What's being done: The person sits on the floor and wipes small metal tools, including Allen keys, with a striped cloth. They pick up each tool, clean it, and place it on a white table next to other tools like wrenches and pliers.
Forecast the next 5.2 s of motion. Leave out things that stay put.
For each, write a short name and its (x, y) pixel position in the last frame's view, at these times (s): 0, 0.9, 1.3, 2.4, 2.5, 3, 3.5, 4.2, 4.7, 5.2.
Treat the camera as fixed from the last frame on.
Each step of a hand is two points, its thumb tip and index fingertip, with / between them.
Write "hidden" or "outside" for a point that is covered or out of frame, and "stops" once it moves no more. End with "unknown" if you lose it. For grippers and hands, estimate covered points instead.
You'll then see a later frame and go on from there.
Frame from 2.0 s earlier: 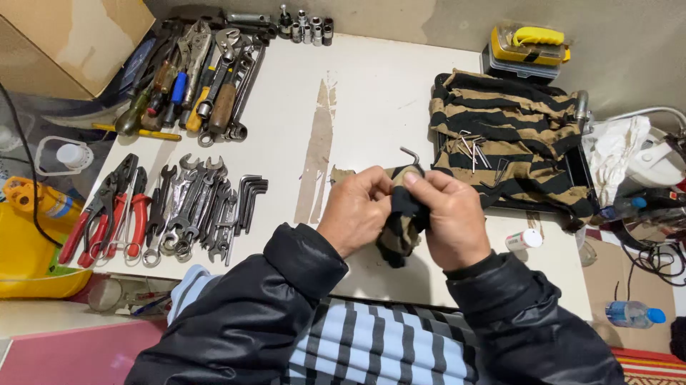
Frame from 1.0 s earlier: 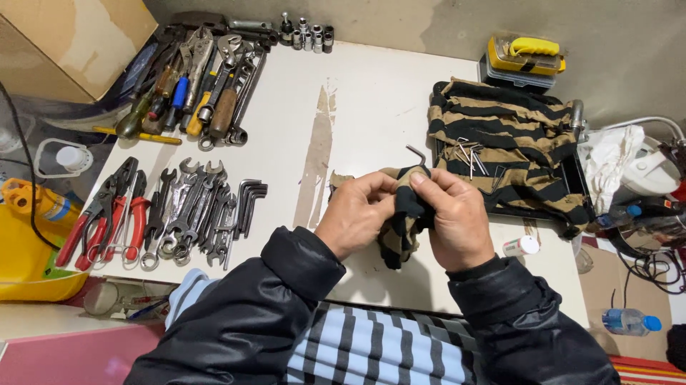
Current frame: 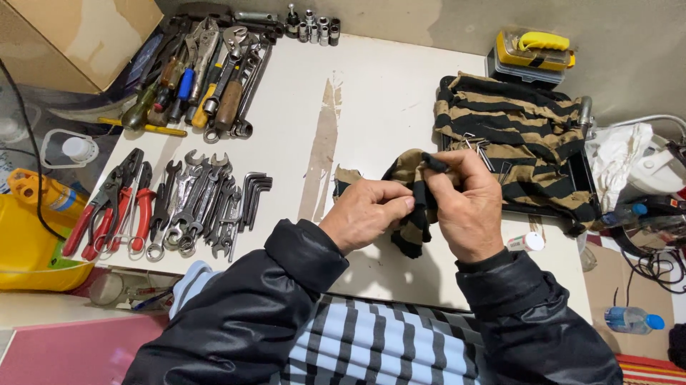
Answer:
black and tan striped wiping cloth: (413, 198) (417, 185) (416, 207) (407, 205) (405, 211) (420, 199) (416, 202) (416, 205) (411, 209) (419, 197)
metal Allen key: (416, 192) hidden hidden (395, 207) (393, 202) (397, 175) (398, 175) (401, 173) (406, 179) (405, 177)
left hand: (413, 201)/(423, 203) (417, 206)/(421, 208) (417, 200)/(425, 201) (403, 185)/(407, 199) (400, 186)/(405, 199) (400, 177)/(403, 189) (397, 177)/(403, 186) (399, 179)/(405, 191) (402, 184)/(407, 195) (405, 180)/(410, 195)
right hand: (430, 171)/(433, 159) (434, 153)/(438, 139) (430, 169)/(432, 158) (417, 171)/(413, 161) (415, 174)/(409, 166) (446, 169)/(438, 163) (429, 176)/(424, 171) (425, 174)/(424, 171) (414, 181)/(405, 174) (433, 159)/(423, 166)

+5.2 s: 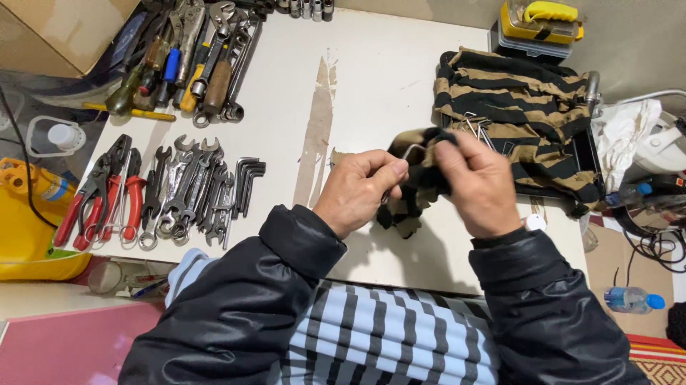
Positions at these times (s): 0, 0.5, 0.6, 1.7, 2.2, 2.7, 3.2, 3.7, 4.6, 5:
black and tan striped wiping cloth: (418, 180) (414, 200) (415, 198) (416, 191) (416, 190) (424, 187) (421, 185) (419, 181) (417, 187) (427, 176)
metal Allen key: (403, 159) (407, 160) (407, 162) (402, 159) (405, 156) (422, 161) (423, 145) (421, 153) (412, 163) (427, 160)
left hand: (402, 162)/(408, 177) (405, 165)/(407, 176) (405, 169)/(409, 182) (400, 164)/(405, 179) (402, 162)/(407, 177) (412, 170)/(425, 158) (410, 169)/(415, 169) (411, 166)/(416, 169) (409, 170)/(409, 166) (414, 173)/(423, 169)
right hand: (433, 139)/(421, 147) (425, 148)/(421, 173) (424, 151)/(423, 172) (430, 150)/(430, 172) (429, 150)/(427, 172) (447, 130)/(429, 144) (428, 144)/(411, 139) (438, 145)/(434, 154) (420, 150)/(421, 161) (449, 136)/(449, 148)

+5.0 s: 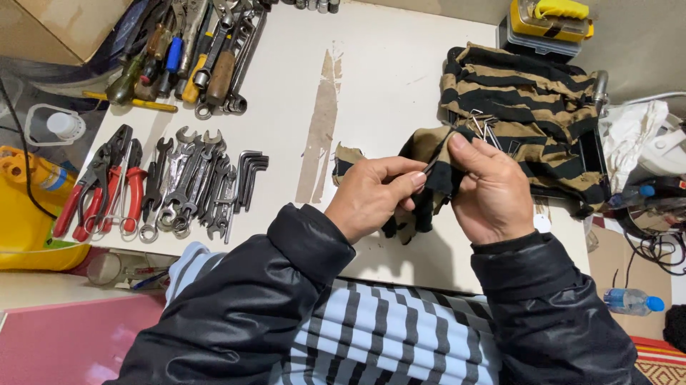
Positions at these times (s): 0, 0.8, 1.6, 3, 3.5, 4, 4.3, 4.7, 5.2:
black and tan striped wiping cloth: (432, 176) (425, 180) (419, 187) (421, 193) (411, 202) (429, 178) (412, 174) (422, 170) (406, 171)
metal Allen key: (433, 160) (422, 165) (439, 141) (442, 135) (406, 159) (400, 143) (432, 135) (419, 152) (428, 141)
left hand: (419, 173)/(429, 169) (413, 170)/(426, 167) (416, 167)/(416, 160) (419, 173)/(419, 164) (401, 155)/(409, 146) (382, 157)/(384, 160) (404, 163)/(407, 167) (408, 164)/(411, 171) (400, 167)/(400, 169)
right hand: (456, 137)/(455, 148) (438, 141)/(438, 148) (426, 145)/(431, 152) (423, 152)/(424, 155) (418, 171)/(413, 162) (465, 135)/(461, 134) (420, 148)/(413, 153) (440, 134)/(435, 143) (410, 149)/(406, 167)

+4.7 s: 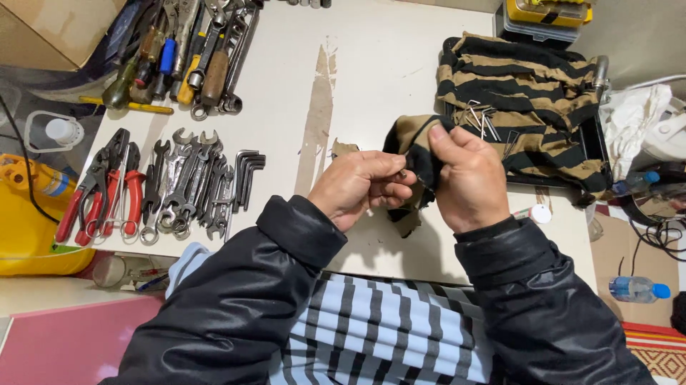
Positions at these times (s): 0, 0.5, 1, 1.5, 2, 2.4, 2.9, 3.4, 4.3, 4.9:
black and tan striped wiping cloth: (417, 164) (400, 165) (406, 170) (404, 173) (418, 166) (410, 170) (405, 171) (409, 167) stops
metal Allen key: (413, 145) (421, 134) (402, 173) (429, 126) (415, 142) (436, 118) (437, 117) (424, 127) (407, 149) (403, 149)
left hand: (403, 158)/(406, 165) (394, 161)/(395, 163) (400, 158)/(399, 158) (396, 156)/(397, 153) (404, 157)/(406, 155) (401, 148)/(402, 151) (399, 147)/(392, 152) (393, 138)/(396, 161) (389, 150)/(386, 149) (389, 148)/(372, 136)
right hand: (434, 126)/(429, 135) (403, 143)/(400, 161) (406, 119)/(407, 139) (403, 136)/(403, 148) (440, 123)/(436, 128) (410, 129)/(408, 132) (409, 135)/(406, 142) (419, 129)/(414, 135) (426, 119)/(421, 131) (426, 118)/(422, 128)

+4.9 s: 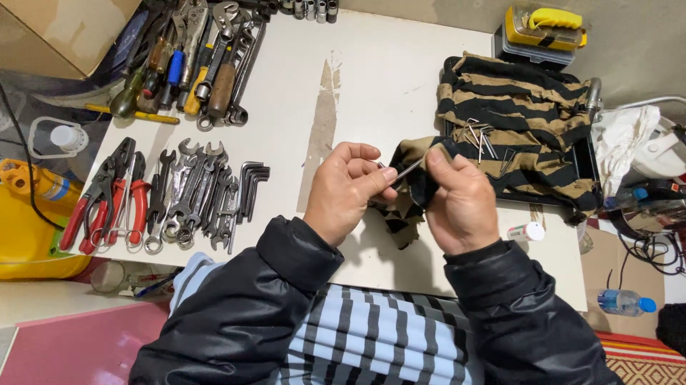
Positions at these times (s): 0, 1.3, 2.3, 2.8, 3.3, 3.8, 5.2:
black and tan striped wiping cloth: (414, 188) (405, 194) (421, 185) (408, 193) (432, 174) (424, 187) (399, 215)
metal Allen key: (406, 171) (430, 147) (418, 167) (435, 147) (418, 159) (410, 163) hidden
left hand: (393, 170)/(377, 156) (398, 171)/(391, 155) (409, 179)/(404, 168) (399, 166)/(406, 177) (396, 171)/(401, 179) (389, 170)/(394, 178) (390, 178)/(388, 175)
right hand: (430, 145)/(426, 154) (410, 155)/(406, 158) (442, 145)/(438, 147) (411, 154)/(407, 158) (465, 131)/(452, 134) (455, 135)/(446, 145) (402, 185)/(398, 184)

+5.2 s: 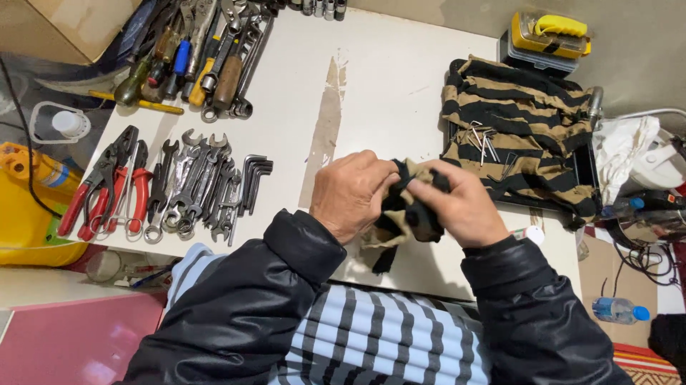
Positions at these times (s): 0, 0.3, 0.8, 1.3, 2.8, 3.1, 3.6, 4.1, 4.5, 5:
black and tan striped wiping cloth: (404, 212) (407, 207) (400, 186) (406, 202) (399, 219) (393, 221) (397, 215) (414, 208) (426, 201) (418, 222)
metal Allen key: hidden hidden hidden hidden (384, 184) (382, 184) (378, 183) (389, 181) (409, 174) (396, 172)
left hand: (397, 174)/(395, 172) (397, 177)/(391, 178) (382, 171)/(378, 179) (386, 176)/(386, 189) (390, 160)/(387, 171) (396, 167)/(395, 177) (380, 167)/(378, 179) (381, 155)/(380, 164) (396, 161)/(393, 163) (393, 151)/(394, 153)
right hand: (408, 182)/(404, 181) (410, 189)/(406, 183) (400, 185)/(396, 169) (412, 190)/(406, 175) (411, 202)/(412, 190) (397, 202)/(399, 189) (406, 202)/(405, 188) (425, 189)/(428, 172) (440, 167)/(449, 155) (432, 181)/(433, 178)

